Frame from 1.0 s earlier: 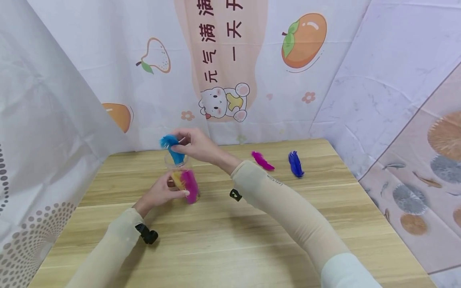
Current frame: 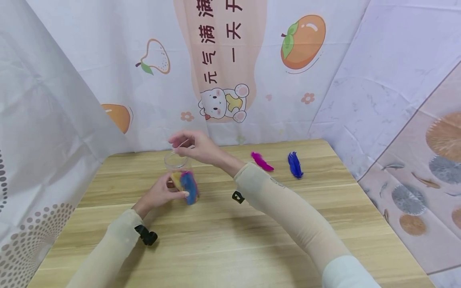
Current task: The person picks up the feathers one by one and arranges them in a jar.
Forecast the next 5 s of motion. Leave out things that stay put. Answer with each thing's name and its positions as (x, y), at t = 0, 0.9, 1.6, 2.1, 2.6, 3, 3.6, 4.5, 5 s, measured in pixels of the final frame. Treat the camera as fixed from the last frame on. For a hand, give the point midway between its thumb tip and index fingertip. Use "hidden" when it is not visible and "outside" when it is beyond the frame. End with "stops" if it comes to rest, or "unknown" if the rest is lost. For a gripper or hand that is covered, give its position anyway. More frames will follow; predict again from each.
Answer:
magenta feather: (261, 162) (261, 162) (260, 161) (260, 161) (258, 158) (255, 155) (248, 155) (233, 152) (221, 147)
right hand: (169, 147) (260, 152) (262, 163) (263, 164) (259, 161) (255, 158) (249, 158) (231, 156) (220, 152)

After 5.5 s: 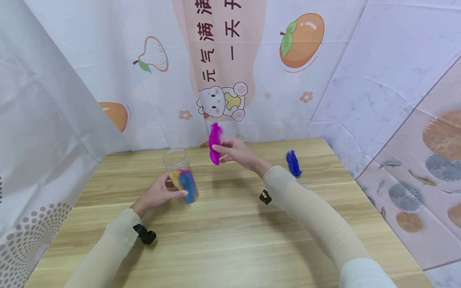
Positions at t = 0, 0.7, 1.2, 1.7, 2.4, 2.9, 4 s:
magenta feather: (215, 144) (202, 141) (182, 135) (176, 135) (173, 141) (171, 146) (183, 186)
right hand: (209, 149) (194, 147) (177, 144) (168, 143) (172, 152) (170, 158) (167, 148)

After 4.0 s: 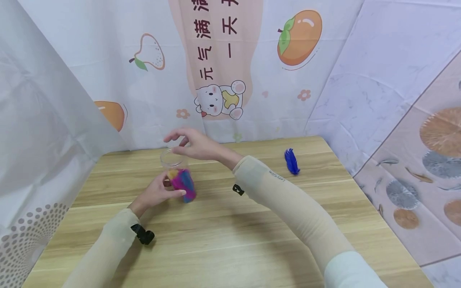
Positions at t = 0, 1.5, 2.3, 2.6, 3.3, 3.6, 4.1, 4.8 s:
dark blue feather: (292, 162) (292, 162) (289, 160) (289, 160) (286, 162) (288, 165) (285, 162) (280, 177)
right hand: (164, 147) (292, 160) (293, 169) (294, 172) (295, 172) (295, 171) (295, 164) (286, 166)

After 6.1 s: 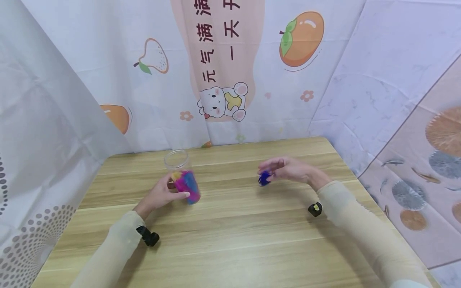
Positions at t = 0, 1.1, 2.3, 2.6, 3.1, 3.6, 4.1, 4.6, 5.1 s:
dark blue feather: (265, 178) (240, 173) (218, 163) (206, 158) (189, 144) (176, 135) (173, 143) (175, 150) (176, 152)
right hand: (265, 174) (236, 176) (210, 150) (199, 144) (183, 127) (172, 120) (165, 132) (166, 140) (167, 144)

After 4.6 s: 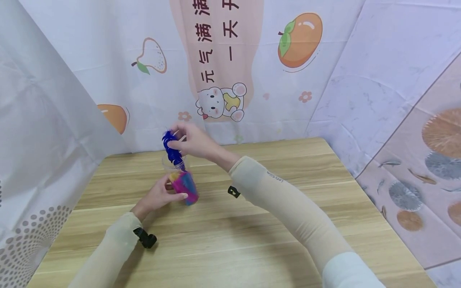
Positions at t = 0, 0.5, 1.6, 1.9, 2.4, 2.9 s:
dark blue feather: (174, 150) (174, 152) (179, 171) (179, 171) (179, 169) (180, 160)
right hand: (164, 140) (166, 144) (163, 147) (160, 155) (161, 157) (161, 137)

